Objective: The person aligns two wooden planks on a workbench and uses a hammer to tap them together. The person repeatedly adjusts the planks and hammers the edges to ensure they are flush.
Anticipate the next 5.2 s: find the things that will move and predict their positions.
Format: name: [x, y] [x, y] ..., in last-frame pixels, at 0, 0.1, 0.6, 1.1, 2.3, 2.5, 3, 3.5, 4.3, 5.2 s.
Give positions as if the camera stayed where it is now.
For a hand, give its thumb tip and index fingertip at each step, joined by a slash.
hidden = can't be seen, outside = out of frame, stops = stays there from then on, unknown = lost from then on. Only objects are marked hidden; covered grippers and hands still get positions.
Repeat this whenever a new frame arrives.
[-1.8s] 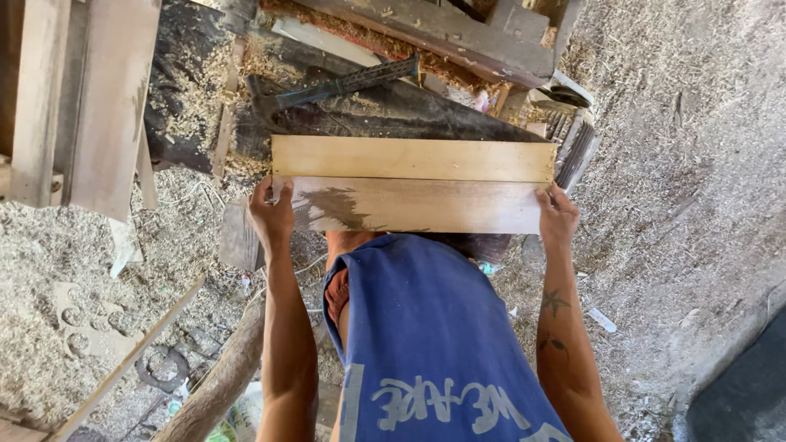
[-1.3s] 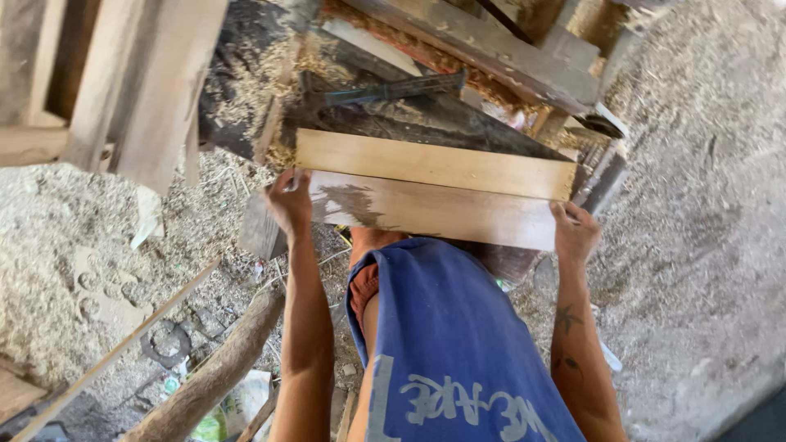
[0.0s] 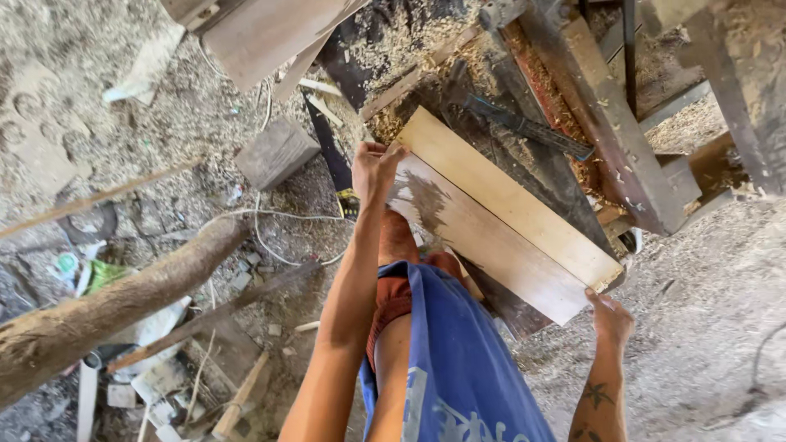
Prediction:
claw hammer with black and blue handle: [516, 123] [516, 123] [505, 117] [464, 161] [451, 165] [482, 151] [511, 128] [515, 134] stops
left hand: [403, 151]/[382, 151] [407, 154]/[388, 160] [418, 155]/[393, 163] [420, 153]/[395, 162] [422, 150]/[401, 157] [425, 150]/[402, 158] [428, 151]/[402, 165] [423, 159]/[402, 172] [425, 160]/[402, 172] [415, 151]/[399, 154]
right hand: [586, 287]/[598, 293] [596, 291]/[623, 288] [502, 121]/[520, 101] [477, 173]/[485, 183] [459, 173]/[472, 183] [487, 160]/[499, 175] [506, 128]/[523, 117] [391, 15]/outside [365, 14]/[378, 5] [440, 157]/[443, 146]

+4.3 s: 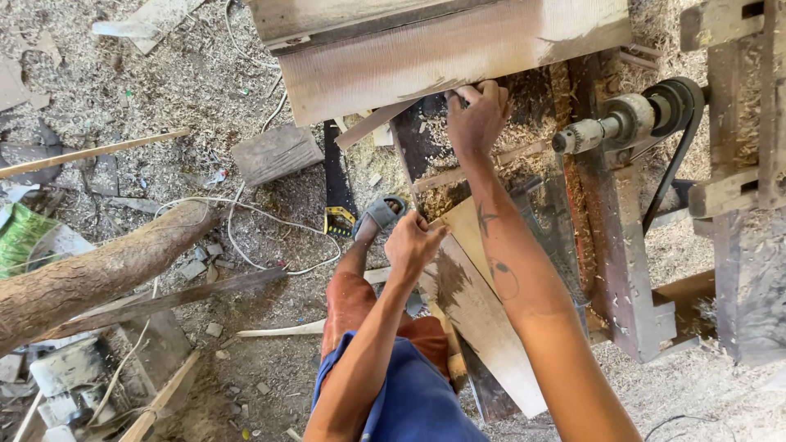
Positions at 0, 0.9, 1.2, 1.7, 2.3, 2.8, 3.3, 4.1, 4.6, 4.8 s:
joined pair of wooden planks: [486, 301] [510, 300] [501, 302] [490, 296] [491, 295] stops
claw hammer with black and blue handle: [538, 233] [538, 233] [538, 233] [538, 233] [538, 233] [538, 233] [538, 233] [548, 226] [485, 258] [484, 259]
left hand: [448, 229]/[423, 234] [442, 219]/[425, 216] [448, 225]/[431, 211] [460, 235]/[440, 225] [459, 234]/[447, 230] [455, 233]/[452, 229] [450, 230]/[446, 227] [449, 222]/[444, 223] stops
right hand: [442, 85]/[457, 81] [466, 235]/[472, 225] [452, 214]/[454, 194] [461, 225]/[467, 210] [462, 230]/[470, 217] [459, 226]/[460, 207] [454, 225]/[461, 200] [540, 222]/[553, 210] [482, 261]/[491, 253] [480, 260]/[489, 252]

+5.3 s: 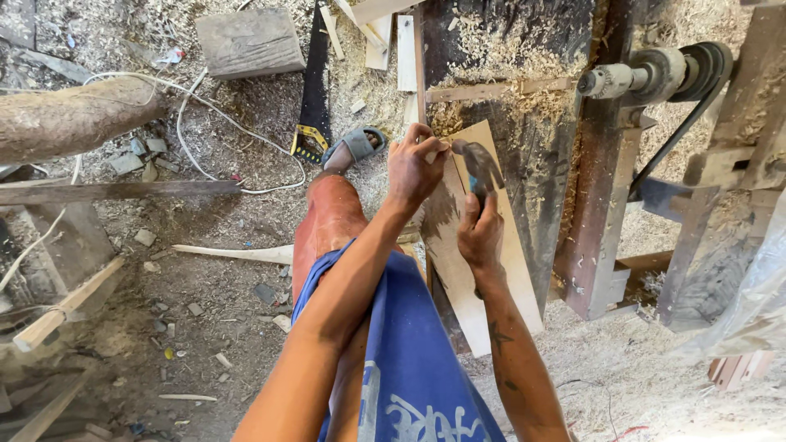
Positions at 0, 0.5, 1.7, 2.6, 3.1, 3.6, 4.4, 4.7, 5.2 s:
claw hammer with black and blue handle: [479, 192] [490, 185] [498, 176] [474, 189] [479, 190] [475, 189] [482, 195] [478, 199] [464, 187]
left hand: [448, 151]/[445, 150] [444, 152]/[445, 147] [435, 150]/[416, 152] [431, 149]/[413, 152] [430, 149]/[414, 153] [432, 149]/[411, 151] stops
right hand: [471, 195]/[475, 193] [459, 180]/[490, 181] [471, 173]/[492, 173] [463, 187]/[468, 189] [467, 191]/[466, 192] [463, 191]/[463, 196] [467, 190]/[466, 194] [462, 193]/[459, 197] [452, 191]/[457, 192]

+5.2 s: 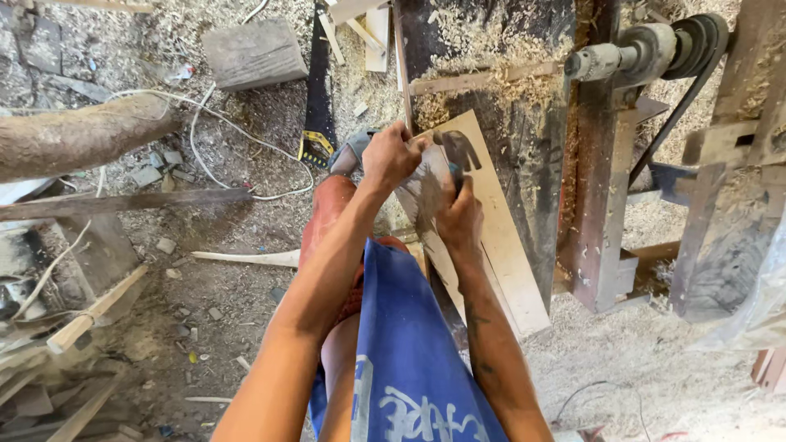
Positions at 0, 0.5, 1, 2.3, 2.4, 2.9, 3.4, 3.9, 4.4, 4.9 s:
joined pair of wooden planks: [472, 236] [472, 235] [472, 235] [456, 242] [474, 238] [603, 227] [505, 203] [508, 219] [509, 230] [509, 233]
claw hammer with black and blue handle: [457, 179] [464, 183] [475, 175] [529, 167] [529, 167] [529, 167] [529, 167] [529, 167] [529, 167] [527, 160]
left hand: [424, 141]/[407, 142] [425, 142]/[407, 147] [427, 140]/[407, 144] [425, 144]/[416, 138] [426, 136]/[430, 122] [534, 181]/[503, 181] [547, 200]/[549, 169] [552, 227]/[572, 205] [564, 293]/[587, 280] [421, 142]/[376, 118]
right hand: [448, 184]/[454, 186] [451, 179]/[459, 178] [465, 170]/[469, 174] [478, 207]/[492, 198] [515, 223]/[523, 211] [623, 279]/[621, 267] [540, 257]/[529, 245] [528, 261]/[518, 249] [461, 278]/[443, 281] [499, 157]/[513, 148]

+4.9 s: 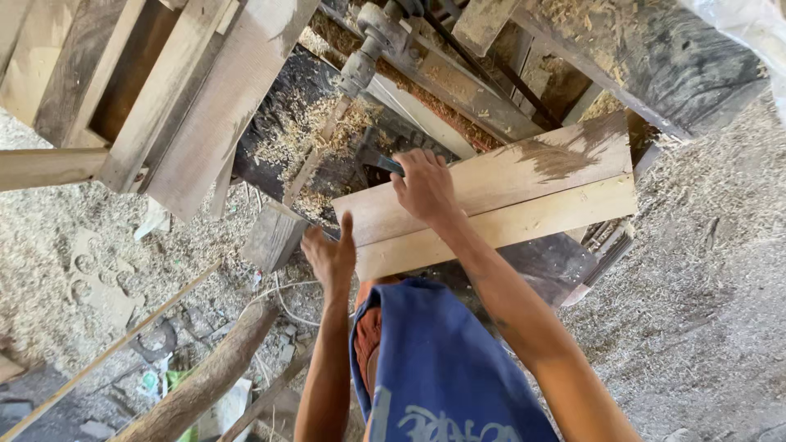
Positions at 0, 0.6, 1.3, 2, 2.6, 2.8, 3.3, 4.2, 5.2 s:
joined pair of wooden planks: [489, 203] [480, 202] [454, 211] [444, 208] stops
claw hammer with black and blue handle: [395, 167] [396, 161] [347, 155] [622, 239] [623, 233] stops
left hand: [348, 213]/[314, 225] [353, 233]/[358, 253] [334, 248]/[339, 237] [326, 244]/[328, 267] [328, 246]/[335, 260] [327, 249]/[336, 256] [330, 255]/[335, 262] [329, 257]/[335, 270] [332, 253]/[337, 263]
right hand: [396, 175]/[400, 159] [380, 154]/[387, 135] [335, 157]/[334, 131] [612, 215]/[616, 215] [607, 210]/[622, 202] [604, 215]/[618, 209] [611, 213]/[612, 210] [609, 208]/[613, 211] [616, 196]/[623, 202]

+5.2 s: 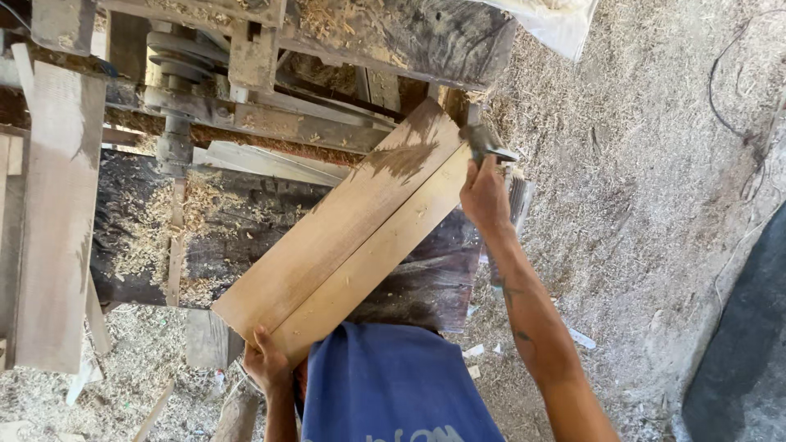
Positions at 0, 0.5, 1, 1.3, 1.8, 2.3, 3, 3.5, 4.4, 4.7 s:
joined pair of wooden planks: [348, 233] [352, 230] [340, 219] [362, 265] [361, 279] [349, 265] stops
claw hammer with black and blue handle: [485, 187] [493, 188] [486, 209] [486, 226] [506, 251] [498, 243] [464, 290] [456, 290] [459, 288] [462, 286]
left hand: [257, 324]/[271, 330] [258, 322]/[264, 312] [266, 319]/[255, 305] [263, 336]/[253, 317] [233, 324]/[253, 313] [245, 327]/[253, 300] [428, 245]/[436, 234] stops
right hand: [474, 156]/[485, 158] [482, 156]/[486, 163] [481, 161]/[483, 170] [523, 168]/[492, 171] [480, 228]/[487, 224] [479, 233]/[492, 244] [471, 270]/[465, 262] [465, 268]/[459, 263] [471, 269]/[464, 265] [472, 270]/[466, 271]

